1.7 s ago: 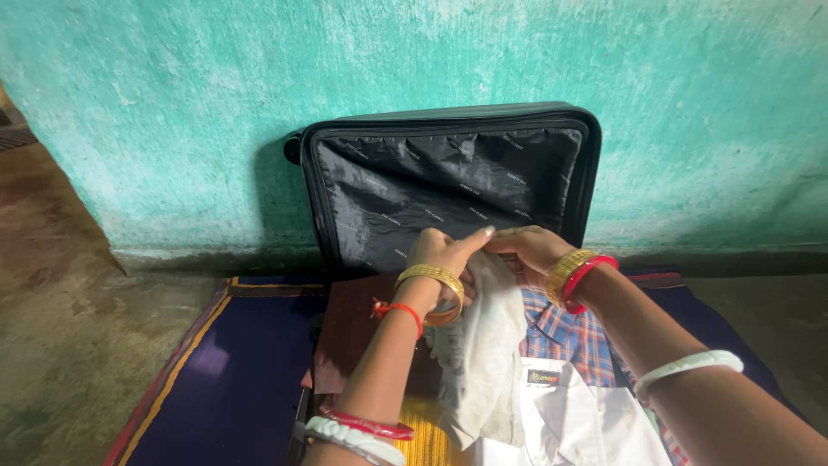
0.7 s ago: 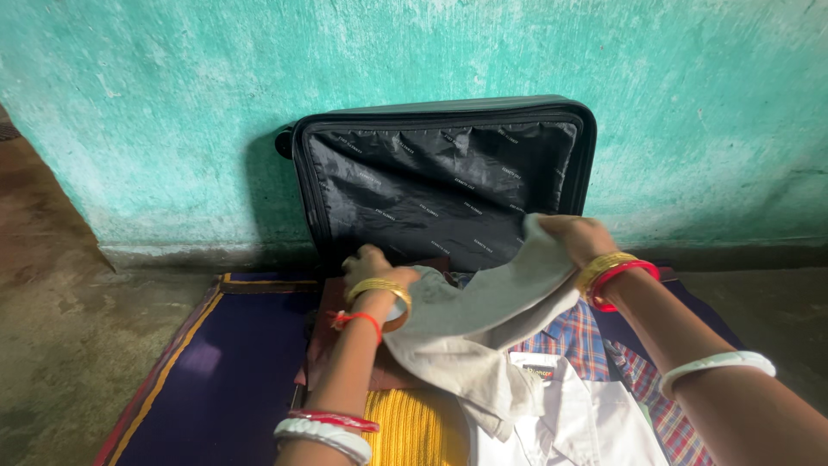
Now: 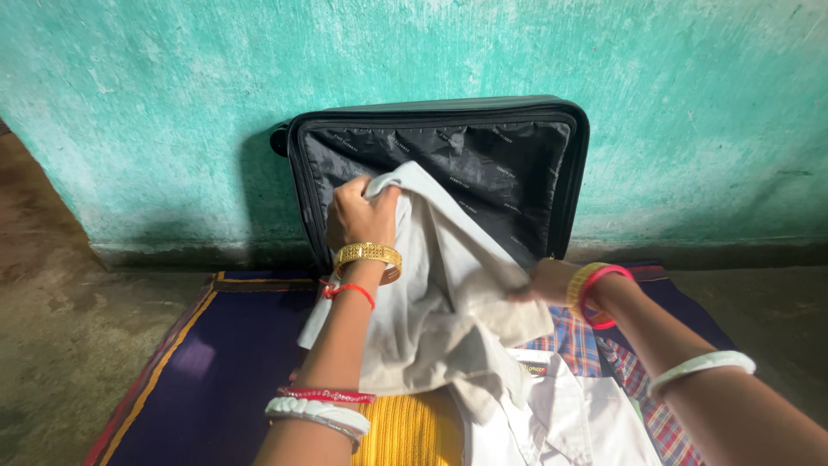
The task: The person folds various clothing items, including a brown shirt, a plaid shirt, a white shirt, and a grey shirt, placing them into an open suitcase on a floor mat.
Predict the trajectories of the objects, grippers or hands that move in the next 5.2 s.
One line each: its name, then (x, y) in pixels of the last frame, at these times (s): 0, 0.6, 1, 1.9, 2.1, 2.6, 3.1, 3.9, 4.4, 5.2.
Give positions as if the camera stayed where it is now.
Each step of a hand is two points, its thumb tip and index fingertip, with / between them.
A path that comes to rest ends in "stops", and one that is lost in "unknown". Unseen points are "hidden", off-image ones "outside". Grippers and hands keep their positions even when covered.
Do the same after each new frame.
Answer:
light grey T-shirt: (433, 298) (456, 320) (471, 342) (468, 350) (466, 346) (466, 350) (472, 345) (477, 310) (464, 317) (473, 309)
left hand: (396, 182)/(383, 198) (410, 192)/(426, 216) (382, 214)/(398, 240) (375, 260)/(370, 261) (390, 244)/(377, 242) (459, 378)/(434, 336) (458, 380)/(454, 346) (440, 279)/(441, 290) (514, 332)/(471, 303) (478, 332)/(439, 299)
right hand: (513, 300)/(536, 290) (483, 318)/(483, 283) (498, 295)/(486, 308) (571, 274)/(588, 287) (554, 263)/(545, 259) (491, 353)/(508, 336) (497, 368)/(514, 343) (485, 319)/(486, 281) (488, 286)/(482, 284) (504, 282)/(505, 288)

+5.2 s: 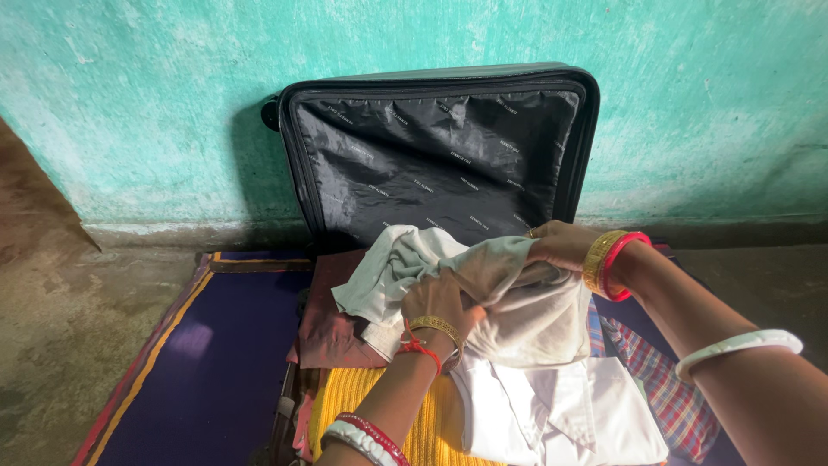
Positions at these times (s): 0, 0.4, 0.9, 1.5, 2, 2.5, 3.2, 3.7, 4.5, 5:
light grey T-shirt: (476, 287) (484, 285) (481, 285) (483, 273) (481, 316) (467, 313) (440, 314) (445, 318) (452, 318) (438, 325)
left hand: (481, 311)/(441, 277) (475, 354)/(451, 300) (475, 311)/(466, 312) (404, 221)/(402, 239) (383, 337)/(361, 319) (410, 296)/(408, 288) (363, 317)/(333, 299) (335, 345)/(329, 334) (378, 331)/(355, 314) (306, 392)/(287, 368)
right hand: (509, 259)/(510, 266) (540, 239)/(549, 255) (522, 258)/(513, 254) (598, 274)/(584, 269) (630, 314)/(623, 317) (550, 288)/(550, 270) (467, 318)/(469, 327) (442, 337)/(458, 324) (394, 286)/(393, 291) (395, 323)/(413, 313)

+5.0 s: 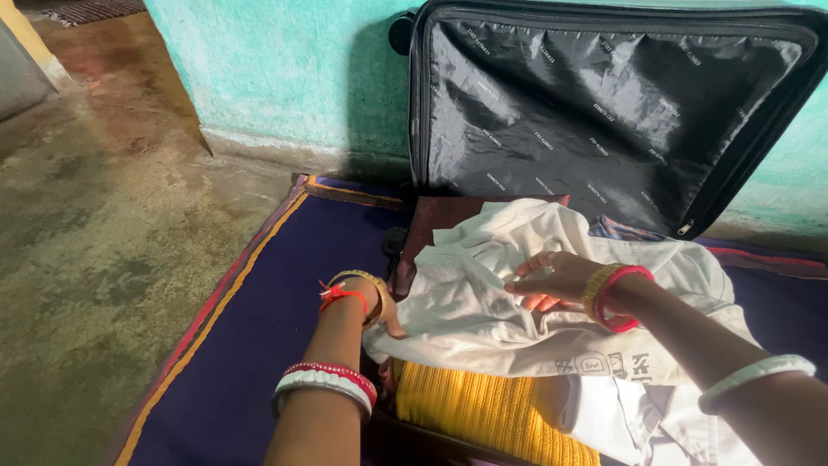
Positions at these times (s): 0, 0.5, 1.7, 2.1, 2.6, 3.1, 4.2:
light grey T-shirt: (543, 298) (555, 290) (541, 294) (559, 306) (565, 315) (569, 320) (574, 315)
left hand: (397, 331)/(378, 303) (448, 293)/(439, 273) (604, 374)/(608, 331) (649, 385)/(624, 339) (691, 406)/(650, 370) (679, 379)/(651, 352) (531, 326)/(508, 297)
right hand: (506, 285)/(519, 279) (542, 352)/(536, 313) (697, 377)/(675, 333) (711, 329)/(717, 330) (807, 426)/(798, 402) outside (622, 397)/(620, 387)

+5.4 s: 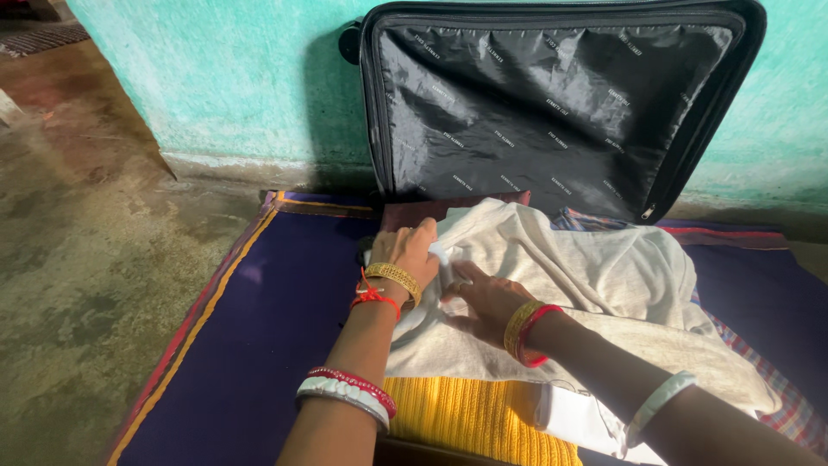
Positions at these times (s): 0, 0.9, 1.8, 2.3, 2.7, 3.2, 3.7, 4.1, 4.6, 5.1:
light grey T-shirt: (543, 300) (534, 298) (547, 309) (529, 310) (536, 311) (536, 303) (535, 321) (527, 314) (533, 316) (540, 323)
left hand: (432, 254)/(430, 237) (391, 235)/(379, 227) (421, 252)/(412, 241) (463, 251)/(449, 227) (456, 251)/(446, 239) (423, 217)/(425, 203) (384, 309)/(391, 294) (402, 263)/(375, 272) (409, 271)/(399, 280) (407, 256)/(400, 277)
right hand: (445, 319)/(444, 300) (445, 271)/(458, 241) (516, 268)/(507, 282) (572, 250)/(563, 231) (562, 262)/(566, 235) (591, 224)/(603, 217) (626, 264)/(626, 259) (510, 260)/(510, 250) (489, 269)/(494, 256) (512, 313)/(531, 317)

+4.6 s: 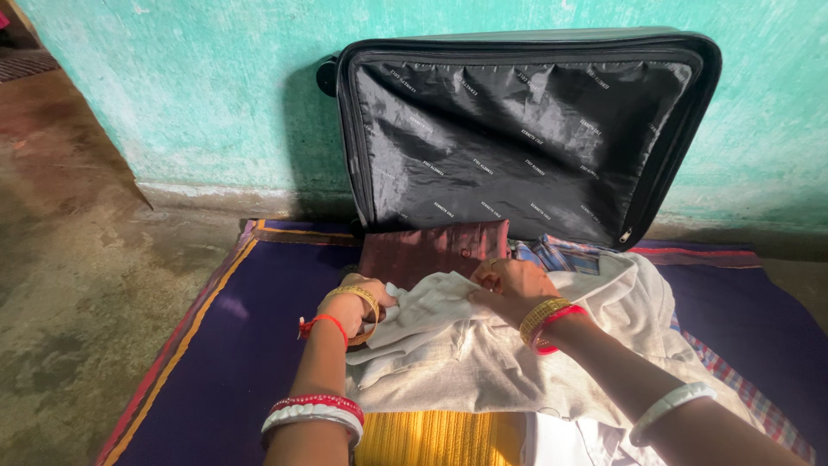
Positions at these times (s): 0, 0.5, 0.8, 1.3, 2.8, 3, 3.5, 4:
left hand: (393, 300)/(384, 308) (391, 285)/(385, 306) (397, 268)/(379, 284) (363, 263)/(357, 247) (566, 325)/(564, 284) (576, 309)/(562, 286) (545, 291)/(550, 275) (547, 286)/(546, 277)
right hand: (472, 298)/(476, 284) (497, 341)/(516, 344) (495, 336)/(506, 339) (490, 300)/(484, 297) (641, 336)/(642, 337) (668, 312)/(677, 348) (688, 323)/(690, 331) (695, 334)/(684, 325)

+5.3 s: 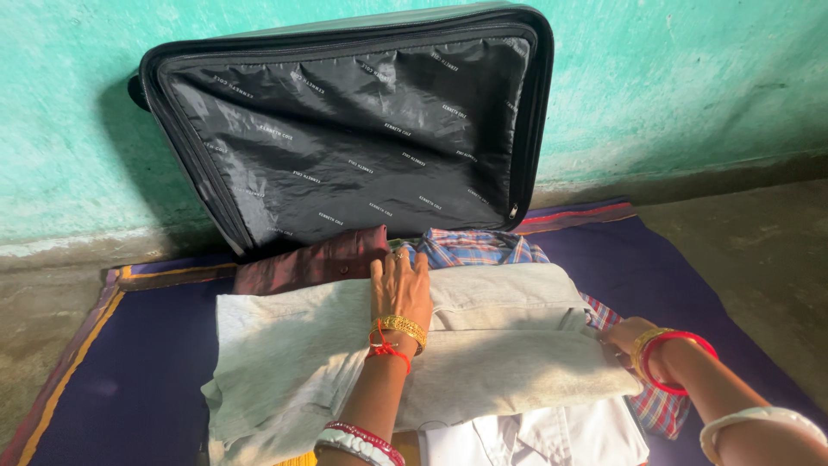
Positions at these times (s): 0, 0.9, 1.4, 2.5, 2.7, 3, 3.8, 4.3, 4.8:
left hand: (417, 279)/(417, 261) (489, 312)/(494, 293) (507, 314)/(505, 300) (507, 332)/(508, 325) (501, 330)/(502, 325) (505, 330)/(508, 325) (527, 350)/(532, 340) (545, 338)/(537, 331) (550, 303)/(545, 300)
right hand: (594, 331)/(608, 353) (635, 328)/(638, 320) (599, 308)/(603, 303) (619, 342)/(592, 331) (620, 362)/(612, 337) (637, 310)/(625, 304) (620, 342)/(635, 348) (628, 349)/(657, 371) (627, 310)/(626, 338)

